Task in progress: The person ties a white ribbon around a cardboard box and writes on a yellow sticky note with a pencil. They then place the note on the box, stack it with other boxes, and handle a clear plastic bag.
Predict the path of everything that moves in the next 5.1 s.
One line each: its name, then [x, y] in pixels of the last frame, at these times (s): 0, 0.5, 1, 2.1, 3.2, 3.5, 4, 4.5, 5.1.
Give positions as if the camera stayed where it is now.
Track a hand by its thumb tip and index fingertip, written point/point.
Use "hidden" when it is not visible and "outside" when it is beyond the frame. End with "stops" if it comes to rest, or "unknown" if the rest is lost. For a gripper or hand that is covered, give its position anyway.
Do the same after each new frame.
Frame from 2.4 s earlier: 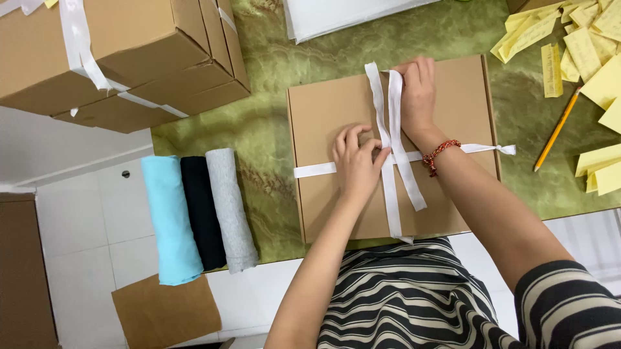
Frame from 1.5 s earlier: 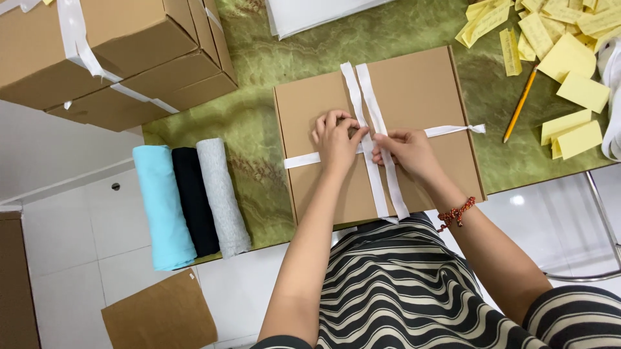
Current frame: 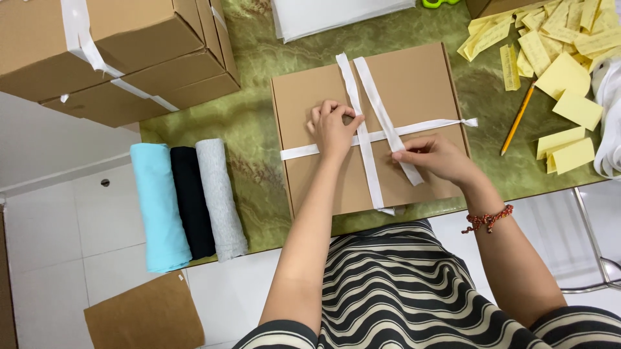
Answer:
white ribbon: [364, 139] [365, 139] [363, 138] [368, 134] [363, 141] [367, 142] [362, 124] stops
flat brown cardboard box: [371, 134] [371, 134] [371, 134] [371, 134] [375, 134] [376, 136] [371, 117] stops
left hand: [361, 118]/[352, 118] [359, 117]/[351, 118] [359, 117]/[350, 118] [378, 149]/[375, 145] [375, 189]/[370, 165] [377, 189]/[370, 164] [374, 169]/[368, 144] [375, 170]/[367, 144] [373, 163]/[363, 136]
right hand: [392, 158]/[390, 155] [380, 174]/[383, 180] [388, 117]/[385, 122] [382, 122]/[381, 113] [399, 177]/[397, 177] [389, 182]/[386, 183] [391, 160]/[386, 163] [391, 166]/[388, 174] [403, 164]/[395, 179]

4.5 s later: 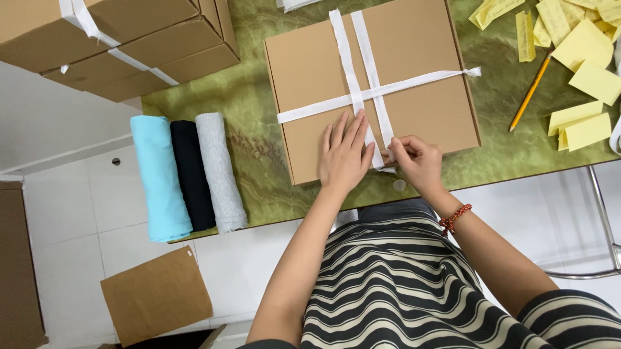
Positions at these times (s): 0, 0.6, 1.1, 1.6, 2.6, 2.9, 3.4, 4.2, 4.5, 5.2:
left hand: [373, 144]/[366, 117] [372, 137]/[362, 109] [367, 120]/[348, 88] [373, 148]/[362, 138] [365, 103]/[358, 89] [365, 109]/[356, 77] [361, 93]/[351, 79] [362, 57]/[342, 32] [359, 60]/[349, 44] [369, 88]/[351, 82]
right hand: [390, 140]/[386, 148] [401, 138]/[392, 153] [413, 123]/[403, 129] [364, 91]/[353, 96] [381, 122]/[369, 127] [396, 127]/[382, 130] [377, 122]/[367, 122] [356, 46]/[363, 52] [354, 54]/[360, 42] [351, 82]/[355, 83]

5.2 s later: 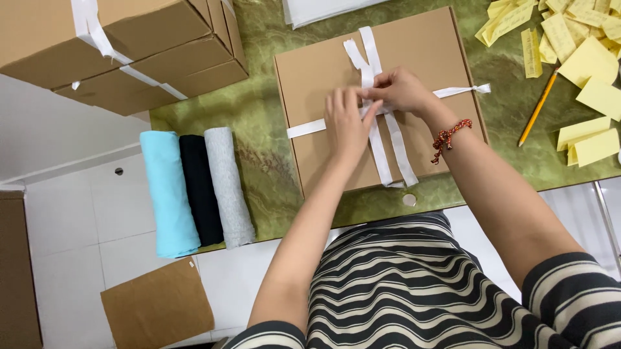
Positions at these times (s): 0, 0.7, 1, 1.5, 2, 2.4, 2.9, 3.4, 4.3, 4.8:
white ribbon: [375, 108] [374, 111] [374, 109] [376, 109] [377, 108] [376, 108] [379, 109] [382, 122] [380, 144] [378, 165]
flat brown cardboard box: [379, 105] [379, 105] [379, 105] [379, 105] [379, 105] [379, 105] [379, 105] [384, 116] [381, 135] [380, 154]
left hand: [380, 104]/[362, 98] [398, 132]/[392, 125] [395, 117]/[386, 117] [400, 127]/[386, 122] [401, 116]/[400, 115] [395, 120]/[398, 126] [387, 120]/[388, 128] [370, 139]/[382, 127] [375, 148]/[372, 152] [360, 170]/[375, 169]
right hand: [361, 97]/[365, 98] [362, 91]/[373, 99] [360, 100]/[367, 102] [366, 91]/[371, 94] [366, 92]/[369, 93] [364, 94]/[367, 95] [372, 79]/[372, 88] [381, 84]/[383, 98] [403, 132]/[406, 129] [388, 169]/[395, 166]

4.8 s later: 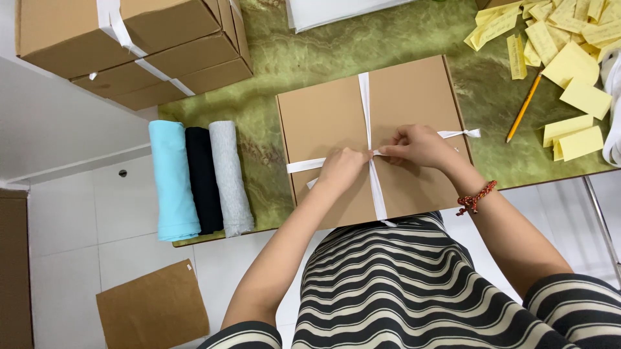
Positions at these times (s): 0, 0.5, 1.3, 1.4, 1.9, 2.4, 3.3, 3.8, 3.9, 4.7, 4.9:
white ribbon: [373, 153] [372, 153] [366, 131] [367, 130] [370, 140] [374, 136] [371, 137] [372, 139] [371, 138] [374, 142] [375, 148]
flat brown cardboard box: [376, 145] [376, 146] [375, 130] stops
left hand: [356, 158]/[371, 158] [361, 157]/[371, 151] [364, 123]/[361, 132] [367, 114]/[369, 126] [372, 127]/[371, 138] [371, 128]/[375, 134] [372, 140]/[378, 129] [378, 137]/[380, 130] [379, 137]/[381, 130] [377, 136]/[379, 128] [382, 144]/[387, 139]
right hand: [382, 154]/[389, 154] [396, 166]/[394, 179] [389, 108]/[387, 134] [392, 106]/[392, 132] [376, 124]/[374, 140] [381, 129]/[374, 127] [375, 136]/[367, 132] [376, 137]/[369, 128] [376, 137]/[383, 120] [383, 143]/[386, 130] [383, 140]/[384, 129]

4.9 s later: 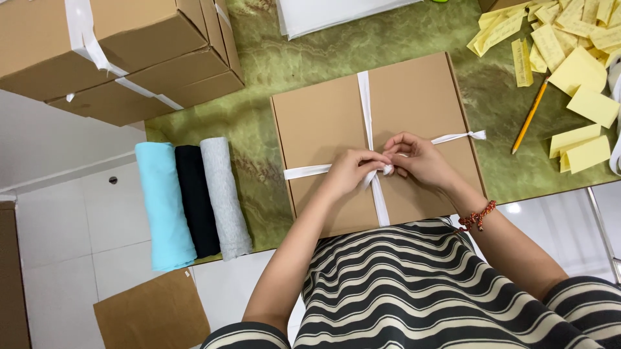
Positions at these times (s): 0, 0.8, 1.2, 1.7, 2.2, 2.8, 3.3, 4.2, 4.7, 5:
white ribbon: [377, 169] [380, 162] [380, 160] [379, 158] [382, 154] [381, 158] [381, 155] stops
left hand: [385, 165]/[391, 160] [379, 165]/[384, 163] [375, 161]/[385, 159] [358, 169]/[359, 168] [374, 167]/[378, 161] [392, 147]/[386, 128] [386, 142]/[379, 141] [370, 154]/[362, 150] [370, 160]/[366, 160] [374, 161]/[368, 159]
right hand: [386, 159]/[387, 148] [391, 159]/[390, 144] [388, 162]/[382, 160] [412, 150]/[411, 147] [402, 129]/[400, 115] [368, 181]/[384, 182] [367, 181]/[381, 184] [406, 136]/[413, 121] [394, 157]/[396, 152] [394, 152]/[398, 152]

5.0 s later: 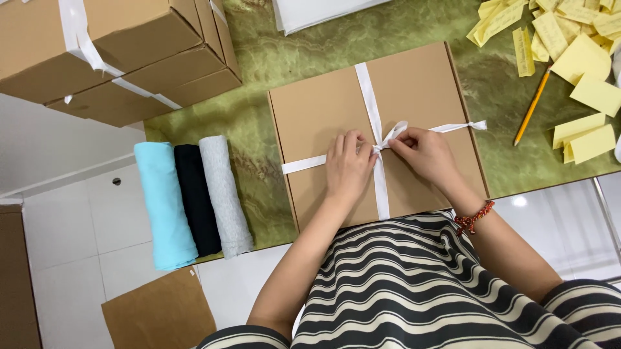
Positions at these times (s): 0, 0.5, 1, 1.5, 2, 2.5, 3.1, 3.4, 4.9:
left hand: [372, 155]/[366, 154] [369, 155]/[365, 156] [357, 167]/[353, 166] [356, 174]/[348, 166] [379, 152]/[378, 148] [379, 153]/[377, 148] [363, 146]/[364, 140] [368, 153]/[364, 145] [366, 148]/[366, 146]
right hand: [392, 146]/[396, 146] [383, 151]/[382, 145] [382, 151]/[381, 146] [381, 150]/[381, 140] [392, 151]/[395, 148] [408, 158]/[410, 156] [422, 130]/[425, 126] [388, 149]/[396, 141] [407, 151]/[417, 134]

